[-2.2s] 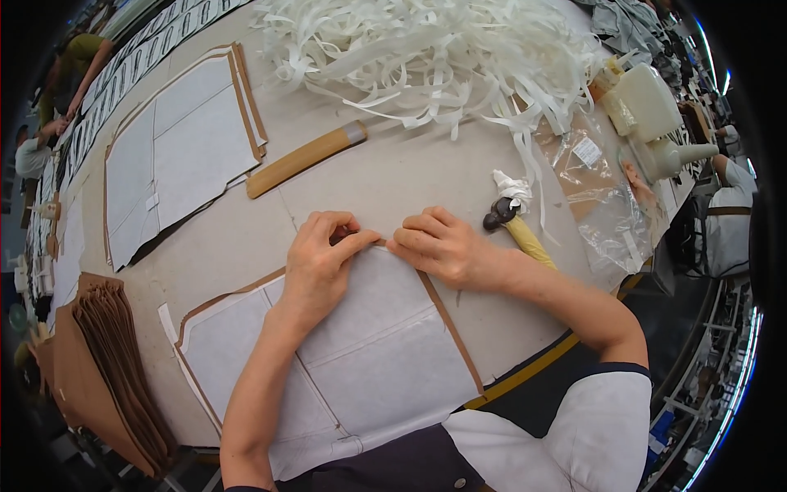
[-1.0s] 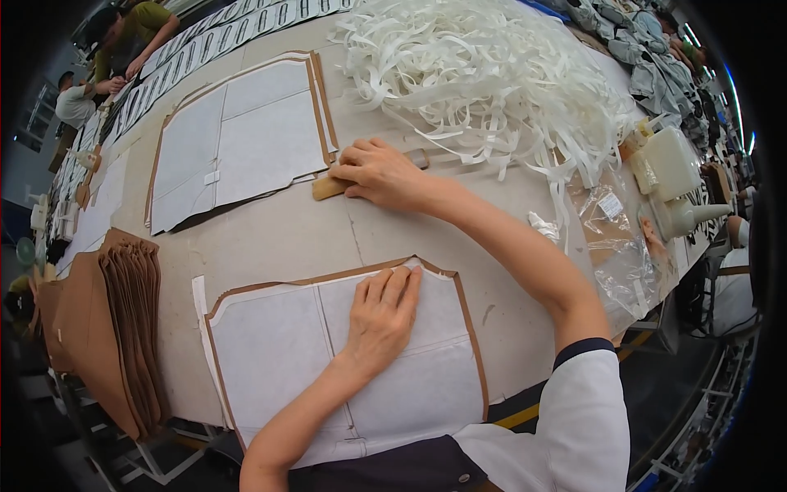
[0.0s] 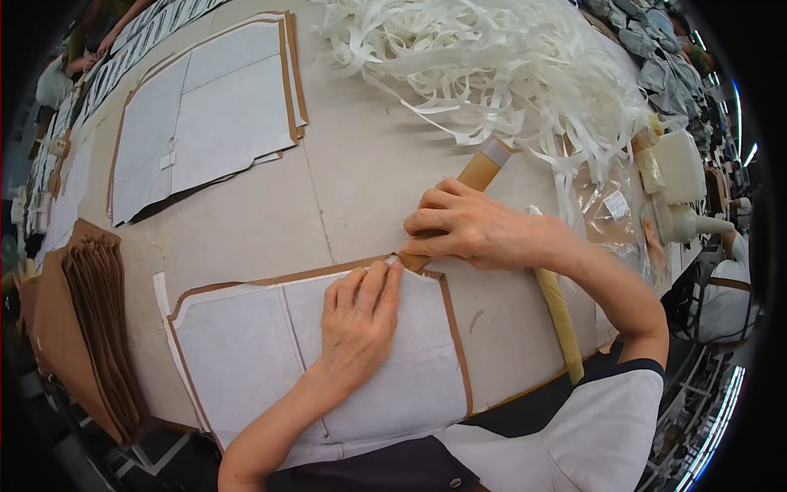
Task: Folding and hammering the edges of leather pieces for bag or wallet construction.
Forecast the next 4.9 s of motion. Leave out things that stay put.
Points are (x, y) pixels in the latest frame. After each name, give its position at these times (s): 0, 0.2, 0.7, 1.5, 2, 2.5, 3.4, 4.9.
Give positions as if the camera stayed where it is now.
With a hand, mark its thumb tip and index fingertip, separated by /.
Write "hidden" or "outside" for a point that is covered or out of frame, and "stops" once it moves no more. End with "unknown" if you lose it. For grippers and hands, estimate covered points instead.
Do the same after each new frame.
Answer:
brown leather panel with white lining: (320, 357) (320, 357) (320, 357) (320, 357) (313, 364) (295, 364) (302, 363) (290, 376)
flat wooden folding tool: (457, 202) (448, 196) (431, 182) (389, 182) (407, 186) stops
left hand: (387, 304)/(394, 265) (386, 303)/(391, 265) (386, 304)/(390, 271) (382, 306)/(390, 273) (293, 338)/(292, 318) (210, 294)/(207, 285) (235, 303)/(238, 281) (225, 341)/(206, 322)
right hand: (437, 254)/(409, 250) (435, 247)/(410, 252) (423, 244)/(409, 249) (346, 218)/(326, 204) (277, 275)/(263, 251) (232, 289)/(219, 280) (310, 280)/(283, 263) (216, 299)/(213, 297)

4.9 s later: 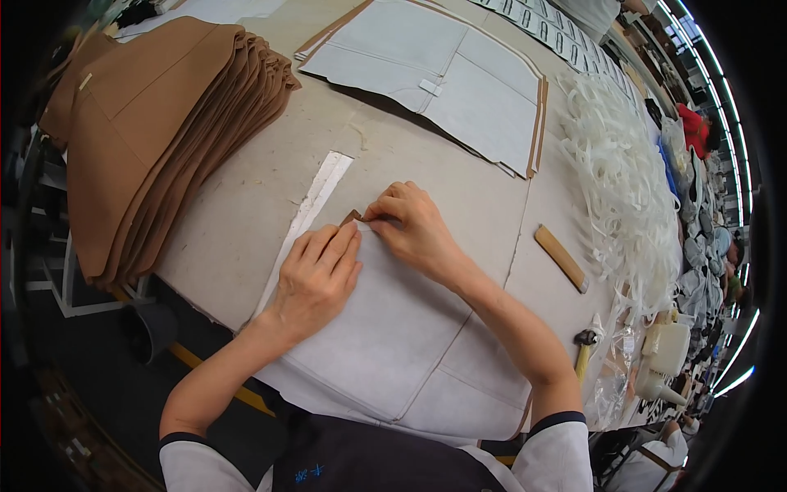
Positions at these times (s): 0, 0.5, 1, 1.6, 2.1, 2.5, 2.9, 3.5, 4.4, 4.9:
brown leather panel with white lining: (400, 335) (402, 329) (403, 327) (418, 333) (425, 335) (426, 335) (423, 333) (425, 332) (425, 332) (431, 344)
flat wooden folding tool: (562, 257) (562, 257) (562, 257) (562, 257) (522, 249) (483, 215) (473, 203) (446, 175) (388, 160) (540, 236)
left hand: (350, 264)/(356, 235) (349, 266)/(355, 234) (339, 261)/(353, 238) (335, 257)/(359, 229) (363, 243)/(371, 214) (357, 253)/(386, 225) (355, 259)/(387, 232) (356, 257)/(381, 233) (360, 256)/(369, 240) (361, 249)/(377, 221)
right hand: (373, 223)/(369, 219) (383, 238)/(362, 230) (399, 232)/(378, 221) (479, 225)/(479, 203) (503, 257)/(502, 231) (459, 237)/(441, 221) (456, 239)/(435, 231) (433, 213)/(414, 218) (396, 207)/(378, 215) (521, 249)/(520, 226)

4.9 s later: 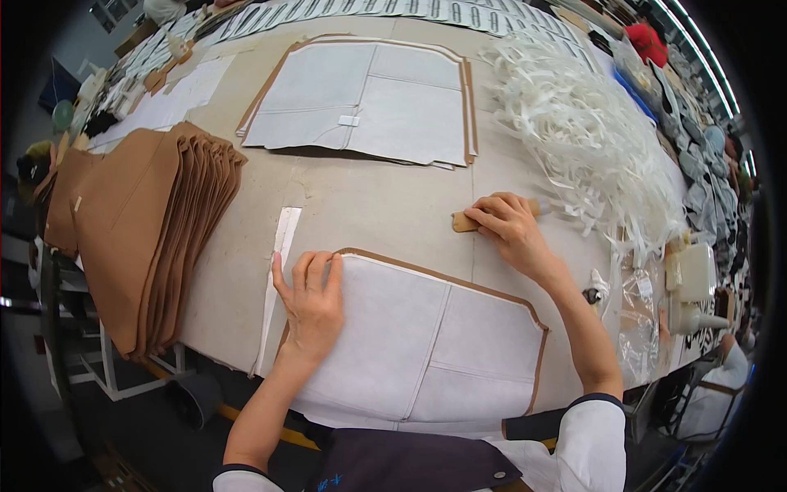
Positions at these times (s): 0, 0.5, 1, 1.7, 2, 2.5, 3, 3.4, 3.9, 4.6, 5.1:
hammer with yellow handle and wrapped head: (595, 307) (595, 340) (574, 343) (562, 341) (565, 343) (558, 345) (506, 309) (488, 303) (408, 265) (412, 277) (589, 333)
left hand: (332, 280)/(335, 254) (326, 280)/(341, 250) (486, 323)/(506, 302) (488, 324)/(506, 302) (489, 324)/(508, 300) (448, 334)/(465, 306) (418, 323)/(426, 292) (392, 319)/(396, 288) (351, 301)/(341, 268) (352, 303)/(344, 273) (354, 256)/(353, 235)
right hand: (483, 233)/(471, 212) (587, 336)/(600, 319) (557, 334)/(569, 308) (530, 332)/(546, 299) (532, 333)/(546, 299) (528, 341)/(542, 307) (473, 308)/(473, 267) (461, 303)/(456, 263) (387, 267)/(374, 224) (385, 273)/(368, 236) (581, 321)/(594, 300)

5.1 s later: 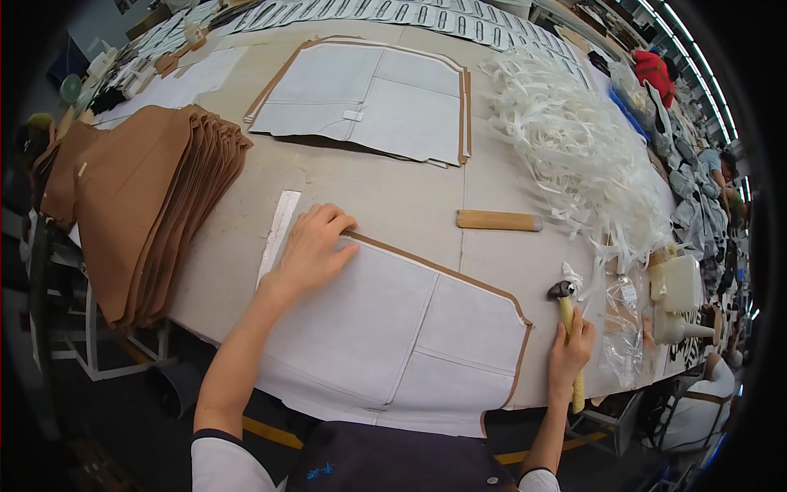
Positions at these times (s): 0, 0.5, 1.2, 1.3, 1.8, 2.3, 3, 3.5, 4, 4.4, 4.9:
brown leather panel with white lining: (391, 332) (328, 313) (98, 213) (106, 212) (111, 200) stops
flat wooden folding tool: (499, 220) (499, 220) (499, 220) (499, 220) (499, 220) (499, 220) (517, 209) (529, 202) stops
brown leather panel with white lining and small label: (365, 98) (365, 98) (365, 98) (365, 98) (364, 101) (418, 47) (409, 290) (394, 301) (401, 302) (406, 306) (411, 305)
left hand: (349, 245)/(350, 225) (248, 201)/(249, 183) (119, 310)/(115, 304) (126, 308)/(123, 304) (229, 283)/(232, 270) (325, 181)/(335, 176) (308, 212)/(313, 201) (285, 244)/(290, 222) (390, 207)/(389, 197) (408, 210)/(409, 204) (397, 221)/(413, 211)
right hand: (564, 325)/(577, 305) (447, 196)/(441, 189) (174, 193)/(164, 190) (182, 196)/(173, 193) (354, 152)/(357, 139) (384, 36)/(367, 27) (527, 241)/(512, 215) (523, 241)/(524, 225) (422, 205)/(418, 200) (424, 217)/(425, 208) (433, 229)/(426, 215)

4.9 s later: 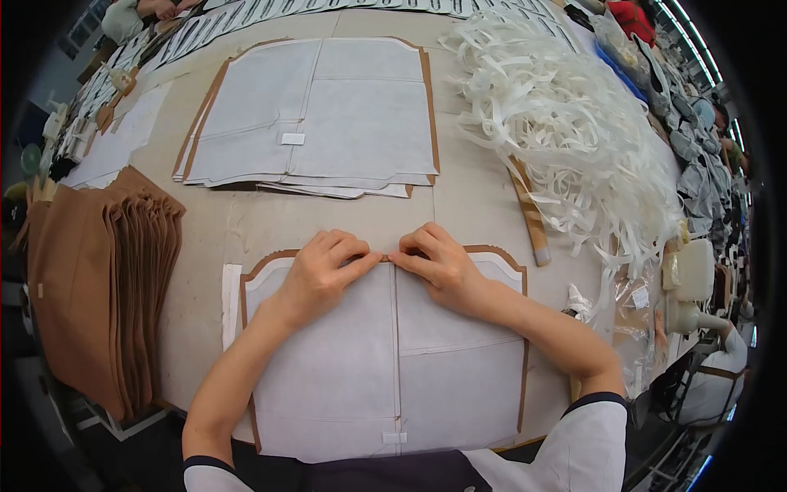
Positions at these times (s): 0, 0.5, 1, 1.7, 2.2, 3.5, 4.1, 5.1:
brown leather panel with white lining and small label: (393, 354) (394, 351) (400, 351) (396, 355) (394, 354) (424, 352) (432, 354) (437, 361)
left hand: (360, 267)/(376, 255) (356, 270)/(377, 253) (354, 279)/(375, 261) (366, 285)/(379, 267) (365, 288)/(382, 267) (381, 288)/(402, 254) (410, 282)/(429, 249) (446, 273)/(470, 244)
right hand: (406, 267)/(393, 255) (413, 266)/(398, 251) (406, 276)/(391, 257) (416, 268)/(395, 258) (409, 275)/(395, 260) (446, 267)/(431, 252) (465, 263)/(453, 254) (482, 256)/(476, 246)

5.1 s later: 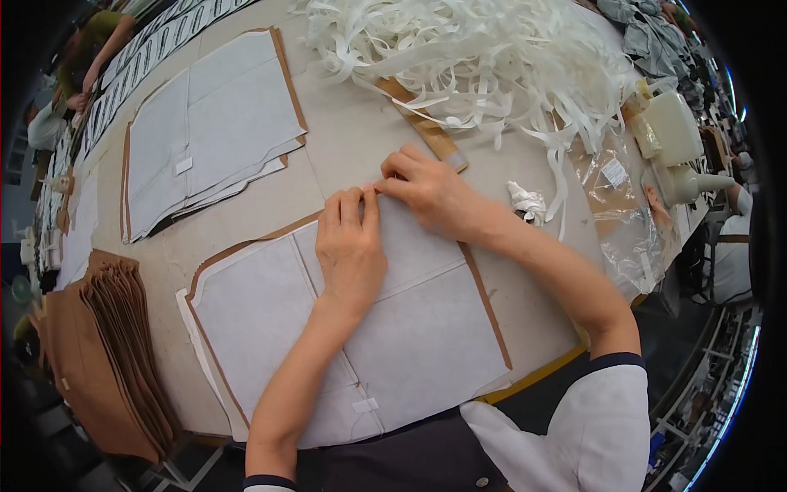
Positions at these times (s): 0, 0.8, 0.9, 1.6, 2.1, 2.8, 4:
flat wooden folding tool: (424, 124) (424, 124) (424, 124) (424, 124) (424, 124) (414, 114) (456, 176)
brown leather panel with white lining and small label: (344, 317) (351, 319) (351, 319) (351, 320) (348, 338) stops
left hand: (361, 222)/(370, 184) (402, 210)/(409, 194) (401, 209)/(409, 195) (399, 212)/(412, 202) (386, 256)/(391, 231) (384, 272)/(407, 239) (387, 278)/(402, 239)
right hand: (393, 190)/(379, 183) (435, 210)/(434, 203) (435, 209)/(433, 202) (437, 230)/(431, 221) (438, 257)/(423, 231) (409, 131)/(402, 110) (451, 213)/(428, 221)

